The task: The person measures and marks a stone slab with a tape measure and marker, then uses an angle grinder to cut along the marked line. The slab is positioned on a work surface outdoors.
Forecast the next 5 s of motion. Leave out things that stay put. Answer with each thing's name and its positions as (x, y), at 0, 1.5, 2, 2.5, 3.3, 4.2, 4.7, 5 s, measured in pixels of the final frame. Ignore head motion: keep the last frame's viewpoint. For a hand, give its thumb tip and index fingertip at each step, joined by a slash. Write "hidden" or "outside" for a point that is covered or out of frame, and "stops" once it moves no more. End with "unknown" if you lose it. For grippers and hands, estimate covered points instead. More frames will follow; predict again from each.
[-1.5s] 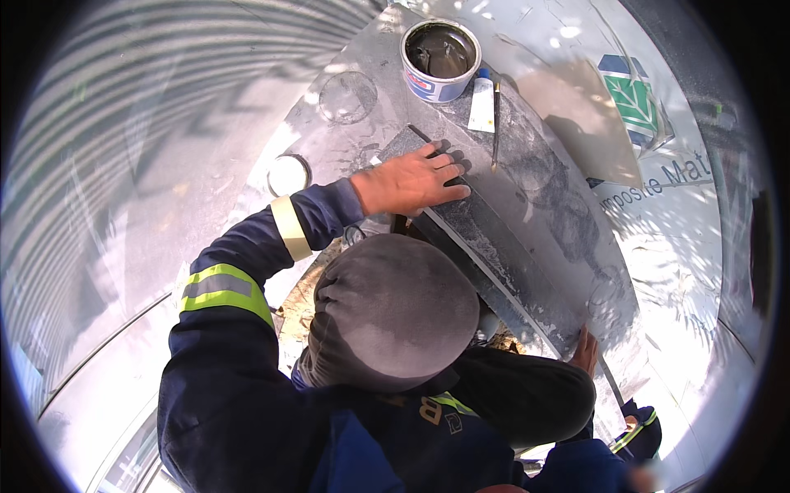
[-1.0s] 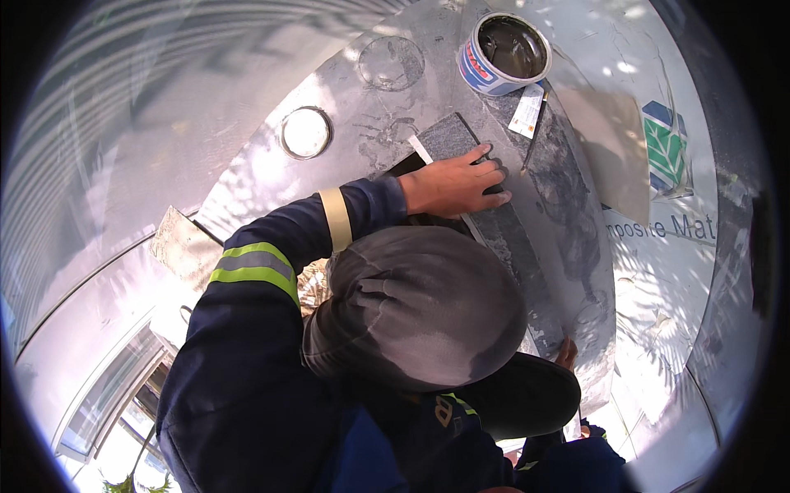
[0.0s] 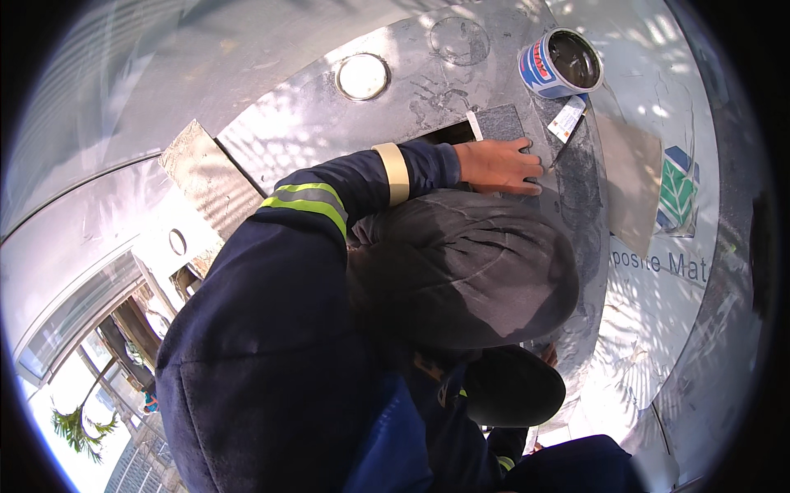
long gray granite strip: (500, 126) (532, 348) (529, 353) (532, 361) (543, 359) (528, 324) (547, 348) (544, 347)
left hand: (496, 193)/(539, 191) (463, 86)/(458, 74) (477, 87)/(483, 66) (471, 89)/(500, 70) (466, 84)/(530, 97) (468, 95)/(532, 109) (463, 89)/(531, 100) (469, 82)/(531, 96)
right hand: (525, 352)/(558, 339) (521, 339)/(546, 326) (523, 338)/(551, 330) (513, 345)/(543, 333) (520, 342)/(549, 331) (573, 398)/(566, 412) (548, 375)/(534, 383) (549, 363)/(539, 368)

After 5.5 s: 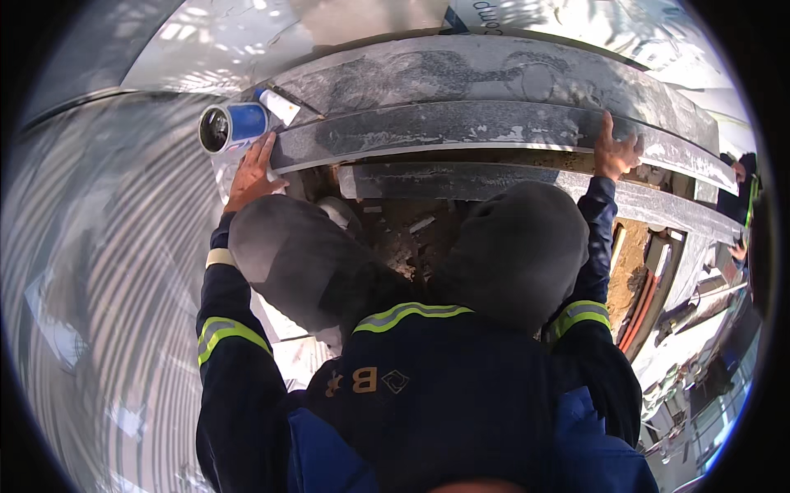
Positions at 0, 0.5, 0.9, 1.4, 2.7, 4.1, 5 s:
long gray granite strip: (543, 126) (489, 113) (465, 110) (467, 103) (512, 129) (575, 116) (584, 132)
roll of masking tape: (220, 258) (258, 282) (268, 250) (259, 241) (258, 247) (256, 124) (325, 162)
left hand: (282, 183)/(273, 133) (287, 191)/(263, 155) (294, 176)/(276, 137) (299, 169)/(280, 132) (282, 182)/(281, 179) (414, 76)/(426, 56) (442, 150)/(468, 111)
right hand: (603, 114)/(637, 127) (521, 146)/(492, 94) (525, 142)/(491, 87) (521, 140)/(489, 89) (491, 127)/(491, 85) (543, 148)/(550, 113) (686, 173)/(676, 164)

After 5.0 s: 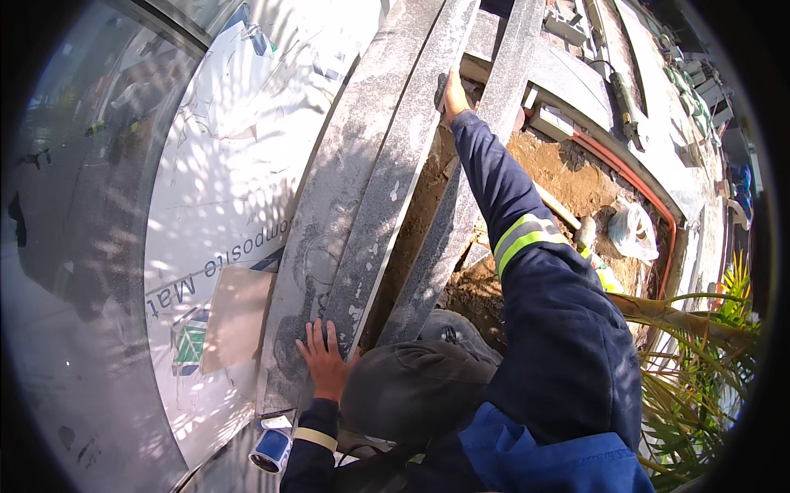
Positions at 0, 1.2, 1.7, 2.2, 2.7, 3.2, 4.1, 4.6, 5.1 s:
long gray granite strip: (389, 191) (380, 166) stops
roll of masking tape: (315, 438) (344, 400) (329, 422) (302, 433) (242, 279) (314, 156) outside (330, 431) (297, 457)
left hand: (355, 347)/(328, 320) (358, 336)/(328, 309) (367, 340)/(338, 311) (348, 357)/(323, 327) (332, 120)/(319, 104) (453, 15)/outside (298, 467)/(295, 467) (272, 395)/(273, 401) (243, 401)/(248, 405)

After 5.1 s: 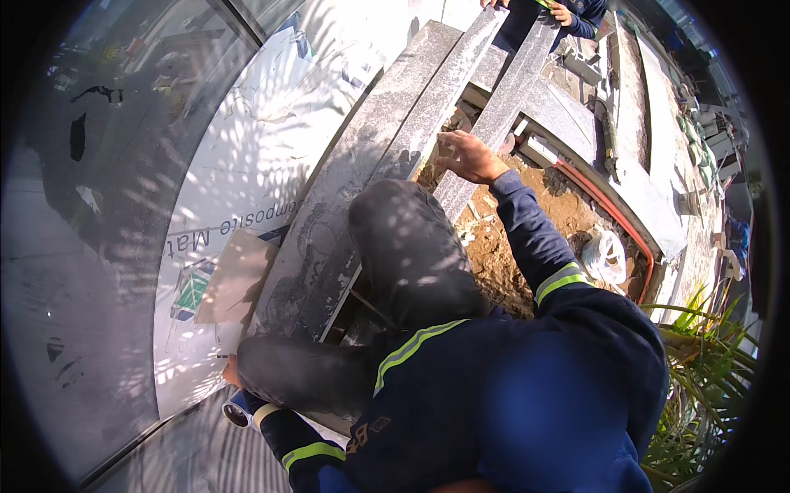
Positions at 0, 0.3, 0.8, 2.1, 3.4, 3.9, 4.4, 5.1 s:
black pencil: hidden (180, 230) (452, 65) (488, 60) (490, 60) (490, 59) (475, 122) (238, 236)
roll of masking tape: (264, 415) (213, 382) (369, 144) (335, 111) (333, 111) (332, 117) (350, 148) outside
left hand: (226, 353)/(230, 358) (184, 237)/(185, 243) (448, 81)/(447, 82) (423, 124)/(409, 89) (419, 124)/(411, 89) (422, 123)/(409, 91) (423, 118)/(415, 88) (230, 472)/(212, 468)
right hand: (440, 162)/(439, 134) (422, 140)/(412, 118) (454, 97)/(454, 96) (473, 72)/(472, 72) (473, 71)/(472, 72) (476, 69)/(475, 70) (458, 106)/(455, 98) (231, 253)/(217, 246)

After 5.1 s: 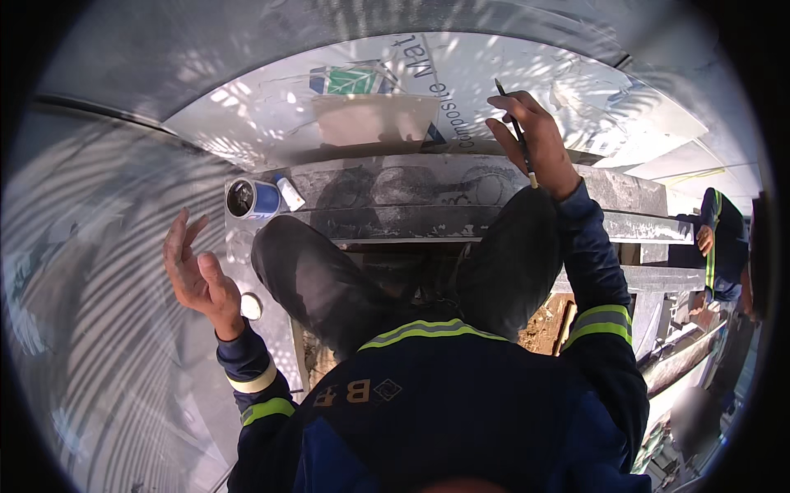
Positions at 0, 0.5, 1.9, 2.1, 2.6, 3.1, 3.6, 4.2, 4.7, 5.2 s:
black pencil: (516, 129) (408, 176) (379, 190) (384, 190) (382, 186) (461, 166) (503, 200) (484, 211) (486, 216) (482, 202)
roll of masking tape: (253, 380) (280, 415) hidden hidden hidden hidden (348, 229) (343, 232) (345, 233) (390, 166)
left hand: (204, 247)/(185, 220) (290, 348)/(271, 339) (276, 305)/(258, 298) (277, 303)/(259, 295) (273, 291)/(254, 282) (187, 241)/(190, 221) (437, 234)/(455, 204) (435, 240)/(457, 213) (437, 240)/(459, 215) (496, 123)/(486, 108)
right hand: (496, 127)/(498, 110) (393, 165)/(393, 153) (374, 184)/(378, 164) (379, 185)/(383, 164) (376, 183)/(380, 162) (455, 157)/(466, 137) (503, 185)/(516, 171) (479, 197)/(492, 185) (489, 197)/(499, 185) (449, 206)/(452, 186)

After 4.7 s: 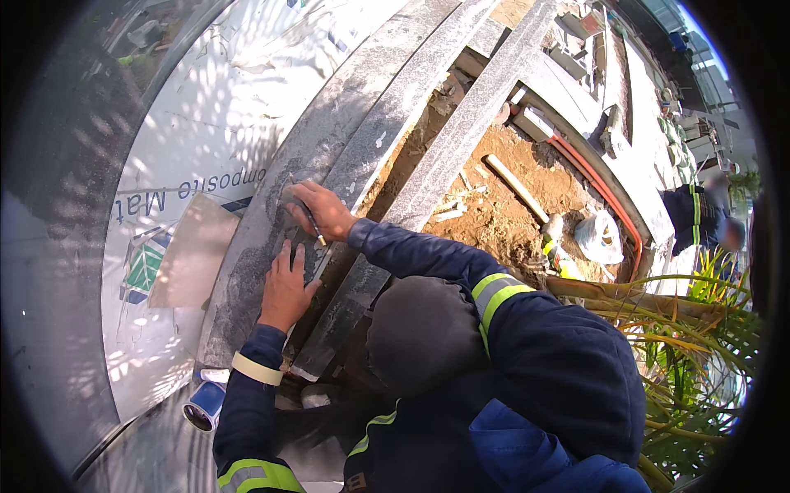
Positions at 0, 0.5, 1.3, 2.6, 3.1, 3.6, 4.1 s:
black pencil: (311, 222) (258, 249) (260, 260) (253, 254) (258, 254) (269, 259) (268, 264)
roll of masking tape: (257, 370) (217, 295) (234, 272) (252, 275) (255, 275) (258, 263) (260, 269)
left hand: (313, 283)/(299, 248) (210, 174)/(201, 171) (243, 242)/(253, 223) (286, 405)/(251, 413) (281, 409)/(254, 409) (238, 410)/(235, 409) (264, 407)/(259, 405)
right hand: (292, 210)/(286, 192) (247, 287)/(237, 267) (255, 292)/(252, 272) (256, 282)/(264, 271) (265, 288)/(267, 276) (270, 281)/(271, 265) (275, 284)/(275, 269)

